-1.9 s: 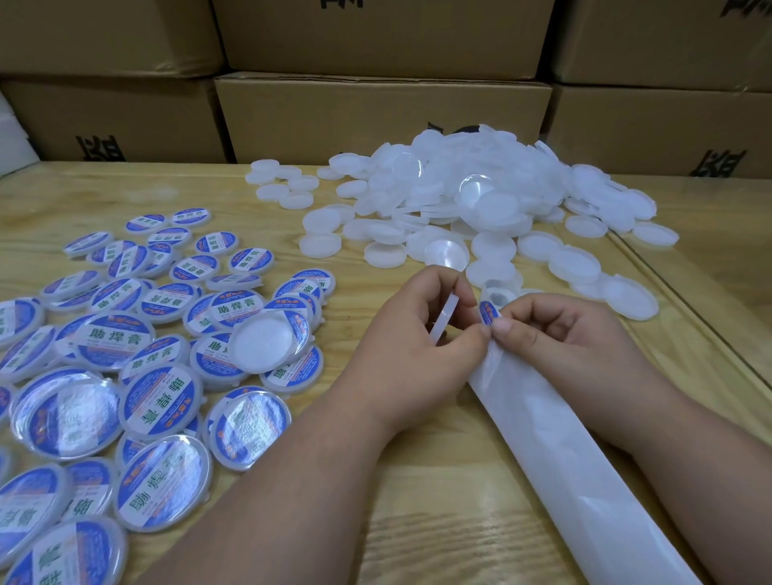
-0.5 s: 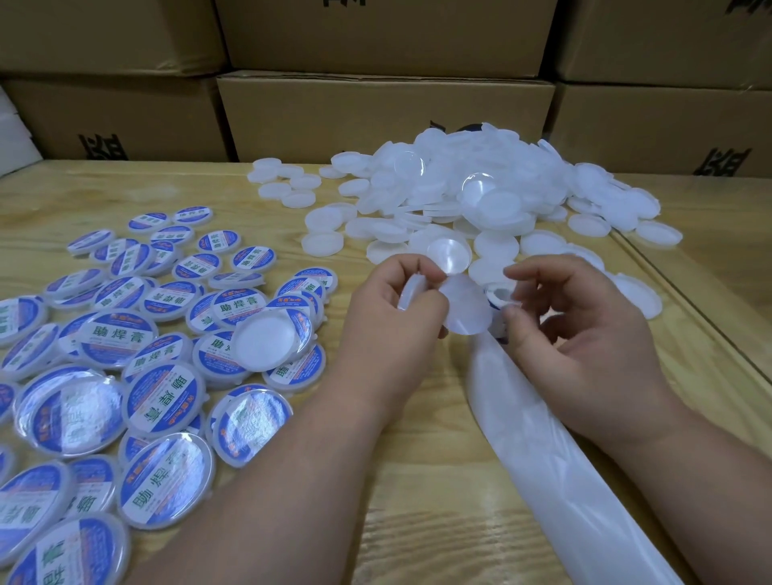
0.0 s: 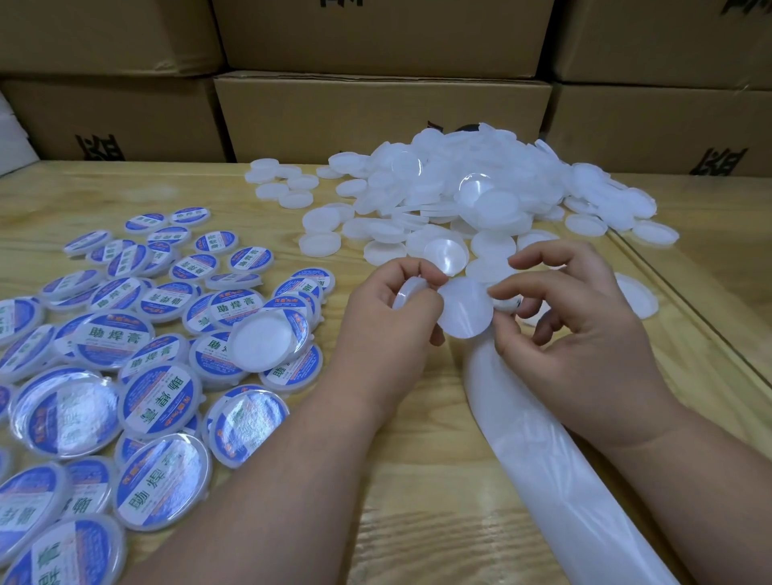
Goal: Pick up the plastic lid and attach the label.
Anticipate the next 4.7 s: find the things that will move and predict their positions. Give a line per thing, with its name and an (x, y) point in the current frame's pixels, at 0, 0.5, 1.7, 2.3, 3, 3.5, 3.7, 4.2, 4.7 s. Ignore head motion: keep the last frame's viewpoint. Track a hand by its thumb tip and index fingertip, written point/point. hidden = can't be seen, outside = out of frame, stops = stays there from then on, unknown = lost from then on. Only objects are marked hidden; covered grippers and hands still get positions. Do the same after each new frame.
translucent round plastic lid: (409, 293) (414, 311) (447, 311) (447, 304) (406, 280) (328, 253) (280, 261) (311, 265) (311, 265)
round blue and white label: (463, 308) (493, 293) (449, 317) (450, 307) (408, 280) (331, 254) (282, 260) (296, 262) (310, 263)
left hand: (434, 302)/(454, 288) (404, 280)/(432, 271) (442, 321)/(489, 286) (462, 336)/(485, 276) (366, 237)/(409, 269) (383, 246)/(371, 225) (321, 223)/(344, 224) (424, 308)/(453, 274) (442, 273)/(417, 233)
right hand: (493, 316)/(489, 302) (502, 312)/(506, 316) (470, 326)/(469, 338) (476, 309)/(476, 316) (516, 301)/(508, 287) (525, 300)/(514, 286) (528, 301)/(515, 289) (530, 281)/(530, 298) (525, 285)/(530, 305)

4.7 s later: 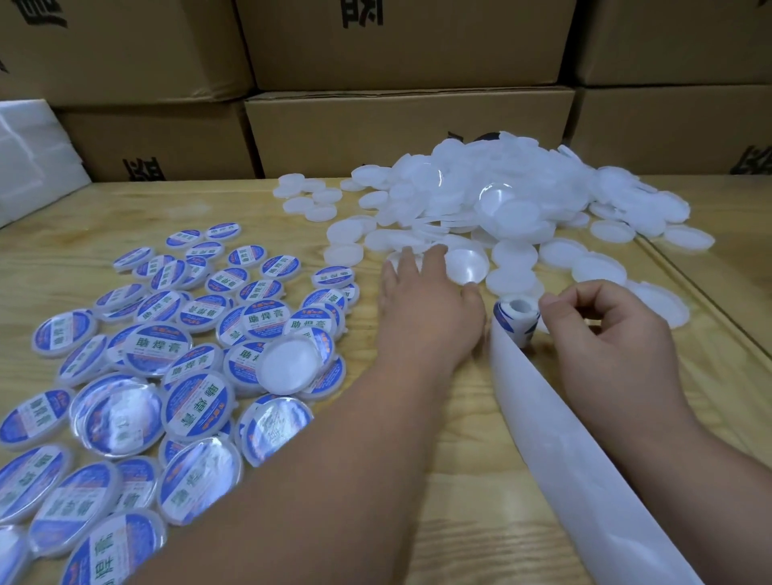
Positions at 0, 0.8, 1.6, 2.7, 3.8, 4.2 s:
translucent round plastic lid: (404, 259) (436, 307) (421, 306) (456, 330) (428, 310) (440, 326)
round blue and white label: hidden hidden hidden hidden (484, 320) (500, 306)
left hand: (463, 283)/(438, 244) (449, 306)/(438, 325) (463, 284)/(452, 307) (517, 333)/(507, 329) (461, 313)/(485, 312) (427, 310)/(456, 272)
right hand: (546, 296)/(551, 316) (544, 307)/(543, 356) (487, 377)/(486, 358) (501, 355)/(496, 364) (510, 331)/(508, 317) (527, 327)/(535, 330)

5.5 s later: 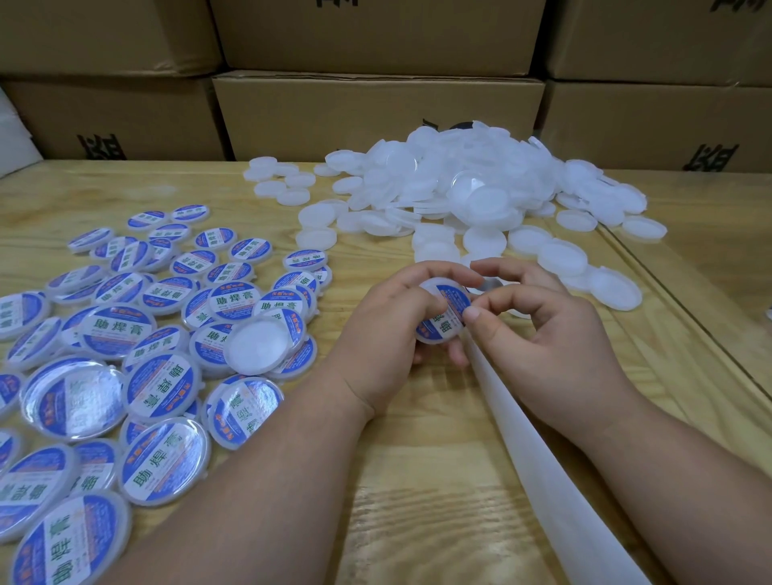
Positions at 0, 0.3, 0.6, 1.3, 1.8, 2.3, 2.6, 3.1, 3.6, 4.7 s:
translucent round plastic lid: (440, 310) (420, 298) (385, 272) (330, 255) (276, 295) stops
translucent round plastic lid: (437, 255) (437, 255) (437, 255) (437, 255) (437, 255) (437, 255) (437, 255) (423, 242) (407, 304) (420, 295)
round blue and white label: (443, 311) (423, 298) (385, 271) (328, 255) (302, 274) (276, 293) stops
left hand: (439, 305)/(478, 283) (419, 316)/(455, 269) (431, 265)/(403, 243) (367, 238)/(361, 230) (276, 226)/(311, 240) (426, 299)/(437, 257) (454, 275)/(418, 230) (433, 243)/(417, 212) (393, 282)/(441, 286) (441, 306)/(453, 281)
right hand: (465, 313)/(463, 329) (468, 316)/(451, 303) (491, 304)/(475, 285) (487, 309)/(471, 307) (487, 308)/(471, 308) (516, 285)/(517, 300) (516, 284)/(523, 303) (510, 284)/(519, 320) (449, 339)/(455, 342) (483, 338)/(455, 315)

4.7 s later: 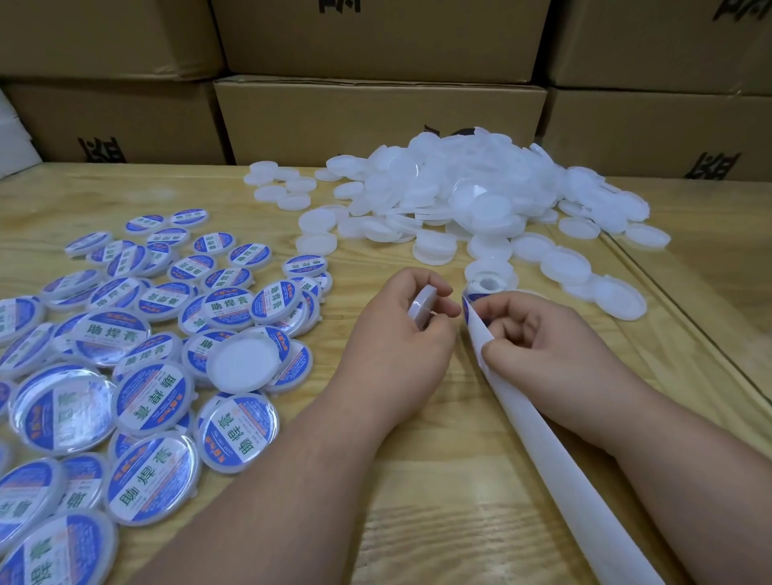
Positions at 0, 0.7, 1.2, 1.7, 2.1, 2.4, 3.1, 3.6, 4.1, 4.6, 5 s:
translucent round plastic lid: (422, 304) (427, 307) (434, 315) (427, 311) (401, 294) (382, 287) (416, 313) (439, 314) (445, 312) (444, 310) (412, 294)
round blue and white label: hidden hidden hidden hidden (446, 317) (432, 297) (462, 294) (445, 315) (448, 316) (449, 312) (413, 294)
left hand: (443, 314)/(456, 290) (475, 318)/(465, 293) (489, 321)/(473, 302) (481, 317)/(468, 298) (435, 308)/(443, 281) (407, 302)/(429, 278) (423, 276)/(454, 278) (440, 290)/(481, 274) (440, 308)/(484, 283) (433, 321)/(480, 286) (425, 304)/(437, 265)
right hand: (486, 347)/(457, 324) (470, 336)/(461, 338) (486, 342)/(467, 342) (463, 345)/(459, 338) (508, 352)/(474, 320) (492, 324)/(494, 290) (481, 314)/(485, 309) (468, 321)/(468, 332) (468, 316)/(468, 327) (469, 315)/(468, 320) (492, 305)/(478, 291)

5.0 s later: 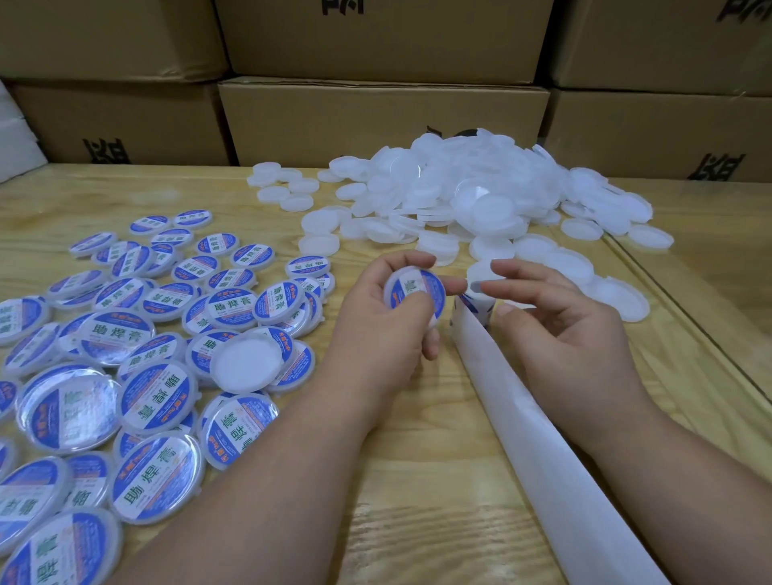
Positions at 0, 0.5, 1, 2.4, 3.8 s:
translucent round plastic lid: (414, 296) (400, 284) (327, 261) (245, 312) (245, 312)
translucent round plastic lid: (522, 305) (522, 305) (523, 309) (489, 267) (428, 306)
round blue and white label: (415, 296) (401, 284) (327, 261) (245, 311) (245, 311)
left hand: (427, 306)/(439, 266) (367, 238)/(416, 267) (364, 246)/(362, 240) (471, 290)/(471, 253) (431, 330)/(480, 294)
right hand: (494, 307)/(480, 292) (530, 300)/(516, 285) (501, 323)/(527, 298) (526, 279)/(510, 292) (491, 315)/(466, 304)

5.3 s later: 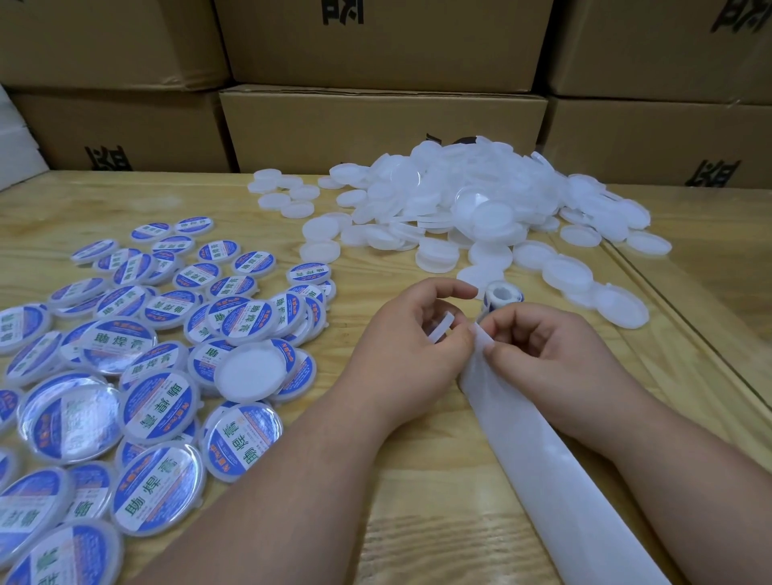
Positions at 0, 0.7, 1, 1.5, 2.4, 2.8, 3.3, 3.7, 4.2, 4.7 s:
translucent round plastic lid: (442, 327) (408, 305) (409, 305) (410, 305) (415, 308) (424, 320) (433, 319) (434, 318) (433, 318) (396, 291)
round blue and white label: hidden (462, 311) (463, 313) (463, 314) (472, 294) (438, 319) (442, 318) (446, 321) (434, 318) (396, 291)
left hand: (466, 321)/(479, 292) (426, 311)/(461, 303) (428, 313)/(463, 305) (427, 315)/(462, 306) (397, 256)/(430, 264) (417, 301)/(443, 283) (439, 284)/(452, 286) (453, 276)/(455, 290) (454, 289)/(457, 277) (431, 287)/(406, 261)
right hand: (474, 342)/(470, 346) (495, 318)/(494, 304) (480, 321)/(488, 303) (487, 323)/(480, 308) (494, 300)/(532, 257) (461, 322)/(490, 276) (461, 321)/(492, 276) (462, 325)/(488, 279) (476, 315)/(490, 281) (501, 312)/(487, 298)

